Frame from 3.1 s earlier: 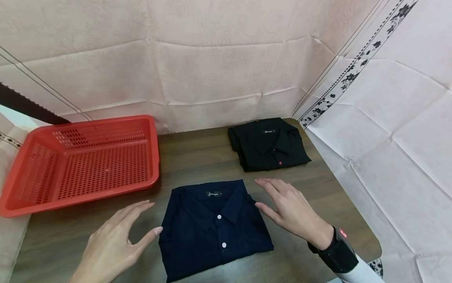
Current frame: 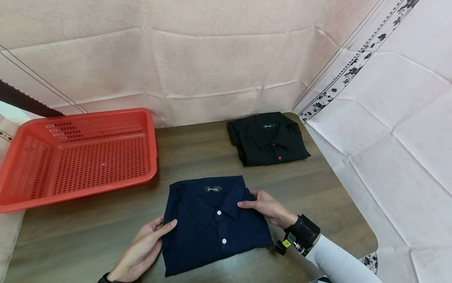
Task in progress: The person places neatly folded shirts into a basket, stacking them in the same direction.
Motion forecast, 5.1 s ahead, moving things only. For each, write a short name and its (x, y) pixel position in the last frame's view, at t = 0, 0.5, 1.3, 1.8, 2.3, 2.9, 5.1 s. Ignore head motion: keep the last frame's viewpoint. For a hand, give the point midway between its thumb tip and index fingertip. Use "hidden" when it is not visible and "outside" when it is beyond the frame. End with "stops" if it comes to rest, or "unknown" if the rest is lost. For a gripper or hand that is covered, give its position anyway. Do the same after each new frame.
folded navy shirt with white buttons: (214, 222) (213, 223) (214, 222) (215, 212) (200, 203) (176, 193) (82, 154)
left hand: (171, 217) (179, 216) (182, 216) (178, 204) (161, 197) (135, 188) (41, 141)
right hand: (238, 203) (233, 204) (236, 205) (239, 195) (225, 185) (200, 171) (114, 127)

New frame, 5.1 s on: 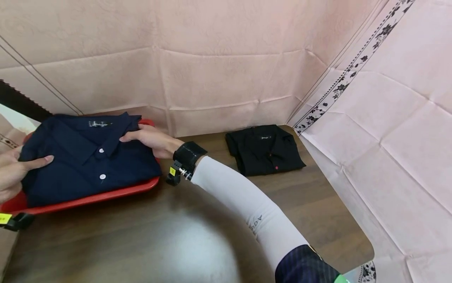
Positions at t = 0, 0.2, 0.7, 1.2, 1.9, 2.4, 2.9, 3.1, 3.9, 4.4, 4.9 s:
folded navy shirt with white buttons: (93, 158) (92, 160) (90, 164) (95, 168) stops
right hand: (123, 134) (116, 138) (110, 147) (118, 142) (125, 140) (142, 148) (164, 149) (175, 149) (209, 148) (230, 148) (248, 149)

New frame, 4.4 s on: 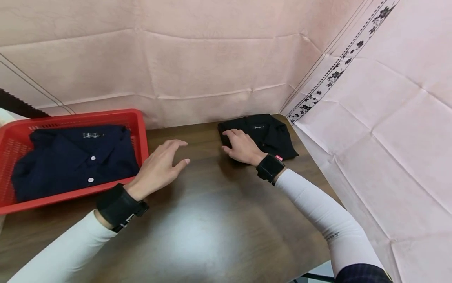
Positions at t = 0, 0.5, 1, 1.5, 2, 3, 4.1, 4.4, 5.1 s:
folded black shirt with red buttons: (258, 139) (258, 139) (258, 140) (252, 145) (242, 156) (220, 183) (215, 189) (215, 189) (214, 193)
left hand: (186, 153) (195, 155) (195, 159) (194, 162) (193, 165) (184, 171) (163, 177) (166, 182) (184, 186)
right hand: (221, 140) (240, 141) (248, 143) (241, 149) (231, 160) (206, 193) (252, 172) (245, 176) (233, 185)

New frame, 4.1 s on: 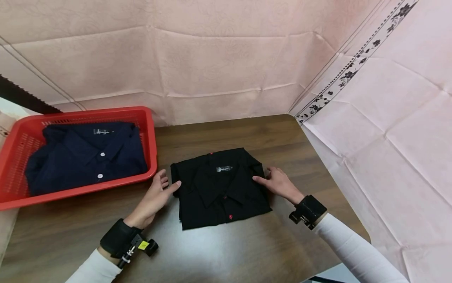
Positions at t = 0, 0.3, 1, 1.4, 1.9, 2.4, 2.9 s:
folded black shirt with red buttons: (221, 189) (221, 189) (220, 193) (219, 193) (219, 194) (222, 188) (217, 180)
left hand: (170, 175) (173, 181) (190, 186) (190, 185) (192, 187) (191, 180) (181, 168)
right hand: (259, 172) (252, 177) (240, 185) (237, 185) (238, 186) (243, 180) (242, 169)

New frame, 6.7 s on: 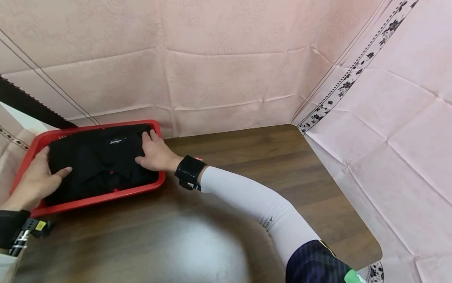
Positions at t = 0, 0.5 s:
left hand: (60, 155) (81, 170)
right hand: (138, 147) (137, 181)

